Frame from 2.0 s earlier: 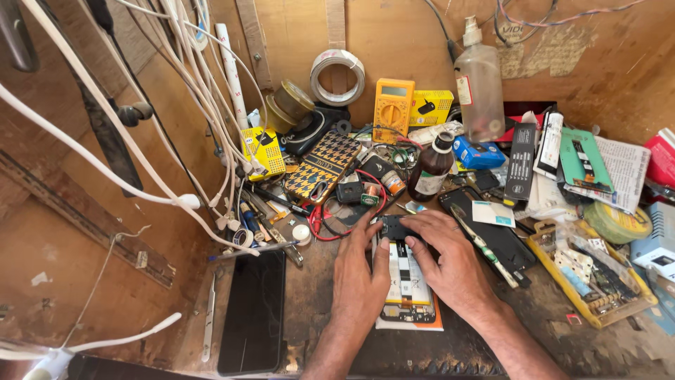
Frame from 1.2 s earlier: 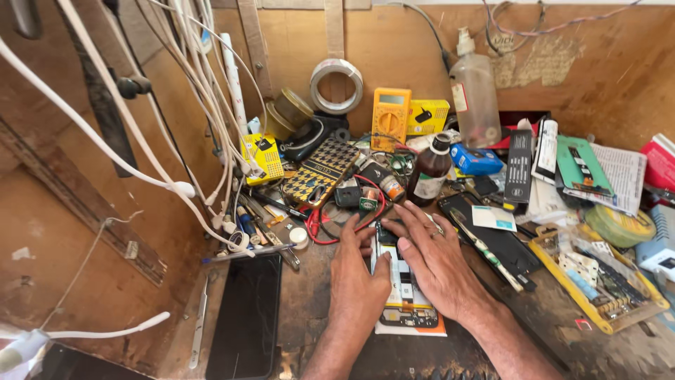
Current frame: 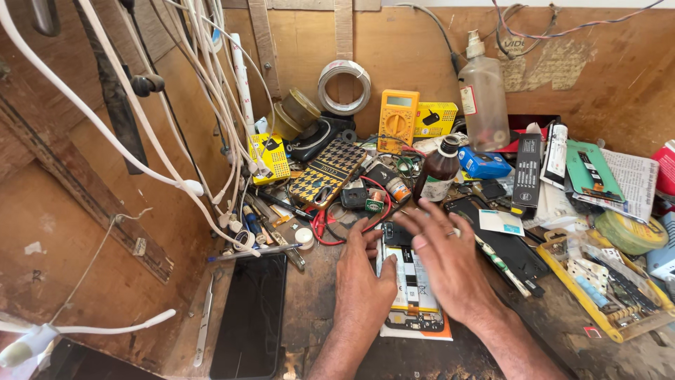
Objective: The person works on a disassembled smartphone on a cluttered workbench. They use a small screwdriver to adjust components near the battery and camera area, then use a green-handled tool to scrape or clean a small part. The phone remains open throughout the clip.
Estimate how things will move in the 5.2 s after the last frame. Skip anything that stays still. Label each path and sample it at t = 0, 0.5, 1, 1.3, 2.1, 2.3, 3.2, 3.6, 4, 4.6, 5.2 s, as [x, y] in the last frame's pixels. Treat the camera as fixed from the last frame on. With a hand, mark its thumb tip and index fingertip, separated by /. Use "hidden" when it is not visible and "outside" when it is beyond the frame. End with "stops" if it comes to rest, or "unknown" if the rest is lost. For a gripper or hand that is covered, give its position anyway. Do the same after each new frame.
opened smartphone with exposed battery: [410, 279] [413, 270] [407, 265] [410, 266] [399, 262] [398, 264] [395, 270] stops
black plastic motherboard cover: [398, 234] [407, 232] [408, 234] [414, 231] [415, 223] [418, 224] [406, 229] stops
left hand: [391, 260]/[365, 219] [446, 283]/[379, 233] [421, 290]/[363, 231] [422, 292]/[375, 236] [398, 244]/[400, 226] [399, 244]/[401, 222] [393, 245]/[399, 216] [390, 216]/[396, 220] [393, 213]/[397, 216] [393, 218]/[400, 222] [390, 241]/[396, 218]
right hand: [420, 239]/[405, 216] [475, 220]/[463, 206] [469, 220]/[460, 210] [465, 221]/[460, 210] [459, 215]/[456, 206] [439, 208]/[439, 194] [397, 212]/[406, 206] [410, 210]/[412, 205] [421, 223]/[420, 223] [417, 235]/[424, 218] [410, 243]/[423, 222]

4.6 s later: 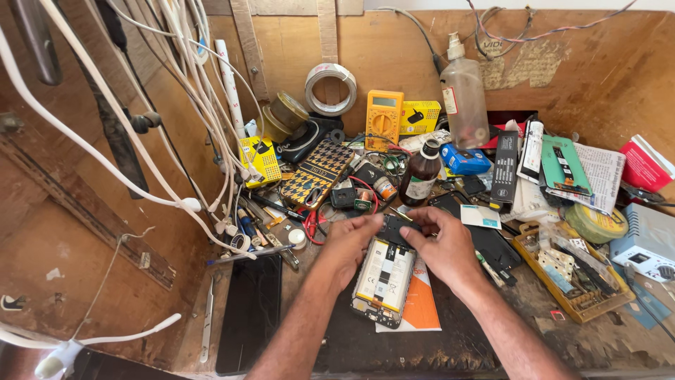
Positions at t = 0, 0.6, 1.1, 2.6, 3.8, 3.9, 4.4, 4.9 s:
black plastic motherboard cover: [398, 231] [395, 231] [429, 218] [420, 239] [392, 234] stops
left hand: [380, 220]/[387, 223] [378, 242]/[383, 219] [375, 240]/[381, 218] [369, 216]/[383, 221] [373, 228]/[382, 221] stops
right hand: [403, 235]/[409, 219] [397, 243]/[409, 222] [441, 212]/[437, 201] [414, 257]/[420, 223] [386, 249]/[394, 221] stops

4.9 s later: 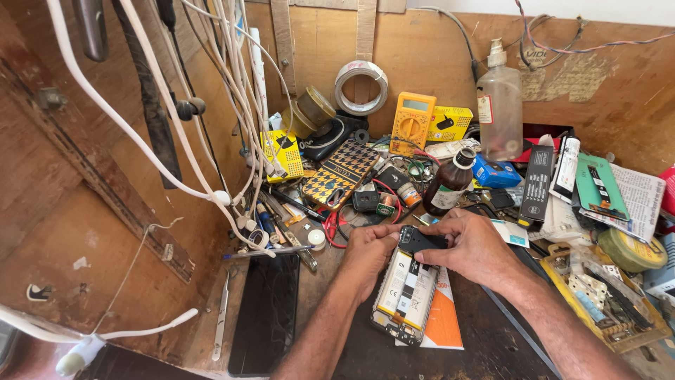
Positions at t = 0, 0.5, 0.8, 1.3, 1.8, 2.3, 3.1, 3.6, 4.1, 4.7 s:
opened smartphone with exposed battery: [409, 285] [405, 287] [406, 288] [406, 290] [406, 288] [407, 289] [407, 291] [410, 290] [412, 292] [422, 296]
left hand: [400, 234]/[409, 231] [404, 227]/[407, 235] [412, 233]/[408, 231] [412, 234]/[408, 231] [411, 232]/[410, 231] [414, 234]/[412, 230] [417, 237]/[415, 232] [417, 262]/[416, 240] [421, 267]/[425, 242] [429, 263]/[432, 247]
right hand: [416, 261]/[421, 233] [413, 262]/[419, 235] [414, 265]/[422, 235] [414, 266]/[423, 237] [438, 250]/[438, 244] [436, 253]/[437, 253] [433, 244]/[432, 249] [436, 241]/[434, 248] [422, 229]/[421, 233] [423, 231]/[420, 232]

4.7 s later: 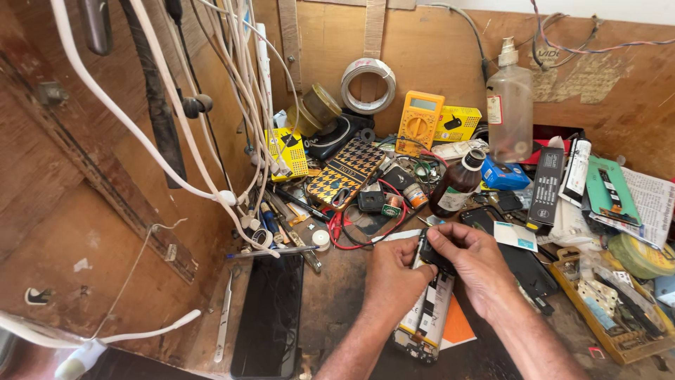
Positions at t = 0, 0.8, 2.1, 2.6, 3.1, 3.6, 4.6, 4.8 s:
opened smartphone with exposed battery: [428, 300] [417, 298] [419, 303] [421, 300] [417, 287] [418, 287] [418, 293] [418, 294]
black plastic motherboard cover: [439, 254] [425, 252] [428, 256] [461, 251] [442, 247] [444, 248] [447, 253] [448, 253]
left hand: [436, 267]/[439, 250] [413, 266]/[414, 244] [399, 231]/[417, 240] [417, 265]/[423, 242] [411, 250]/[414, 229] [406, 248]/[415, 230] [407, 230]/[409, 236] [407, 227]/[414, 242]
right hand: [430, 233]/[427, 234] [425, 266]/[430, 235] [429, 269]/[440, 244] [471, 240]/[461, 232] [438, 262]/[441, 232] [437, 263]/[444, 230] [440, 267]/[448, 238] [442, 270]/[449, 239]

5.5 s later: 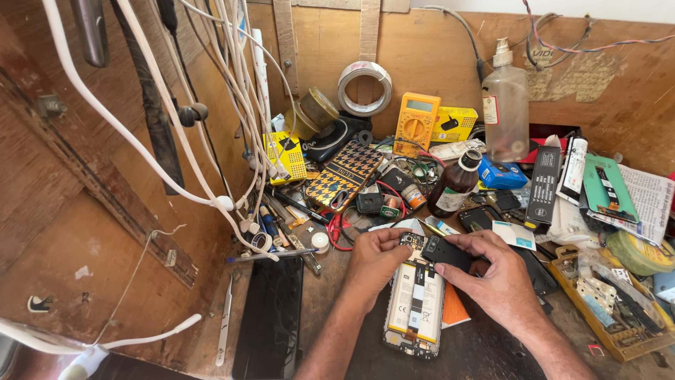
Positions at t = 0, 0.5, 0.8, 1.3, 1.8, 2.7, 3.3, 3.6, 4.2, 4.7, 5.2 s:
black plastic motherboard cover: [446, 254] [454, 254] [439, 269] [429, 279] [429, 281] [433, 280] [432, 280] [432, 279] [434, 255] [422, 253] [420, 253]
left hand: [410, 249]/[413, 234] [398, 238]/[413, 234] stops
right hand: [440, 271]/[448, 243] [448, 268]/[457, 241] [436, 289]/[440, 254] [414, 252]/[418, 244] [411, 244]/[417, 243] [556, 255]/[549, 245] [444, 307]/[444, 266] [442, 306]/[440, 264] [442, 279]/[442, 243] [432, 277]/[428, 244] [433, 276]/[419, 241]

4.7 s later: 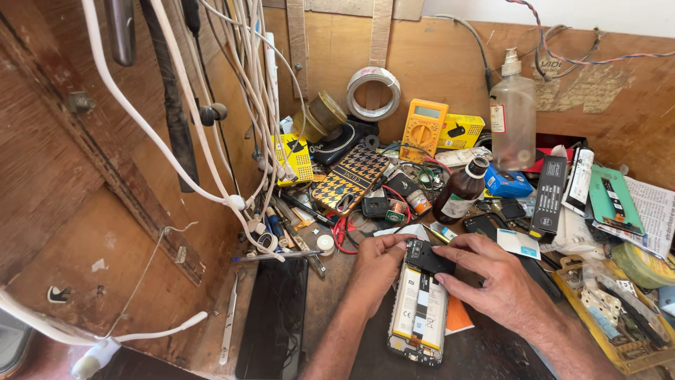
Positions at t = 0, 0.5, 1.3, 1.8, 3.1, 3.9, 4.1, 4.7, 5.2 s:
opened smartphone with exposed battery: [421, 302] [421, 302] [422, 302] [422, 303] [423, 296] [423, 298] [427, 296] [486, 278] [416, 275]
black plastic motherboard cover: [429, 258] [428, 257] [427, 258] [426, 257] [427, 251] [424, 253] [429, 251] [501, 235] [434, 244]
orange and white flat package: [454, 310] [454, 310] [454, 310] [454, 310] [454, 310] [454, 310] [454, 310] [434, 290] [428, 304]
left hand: [405, 243]/[420, 240] [405, 243]/[419, 242] [406, 244]/[420, 242] [407, 241]/[421, 245] [409, 235]/[412, 235] [407, 237]/[409, 236] [406, 226]/[414, 246] [433, 318]/[402, 246] [416, 286]/[393, 239]
right hand: [441, 283]/[436, 250] [442, 282]/[428, 246] [443, 280]/[425, 247] [440, 281]/[424, 251] [448, 251]/[442, 250] [438, 252]/[440, 248] [448, 251]/[449, 247] [526, 242]/[525, 237] [453, 249]/[453, 248]

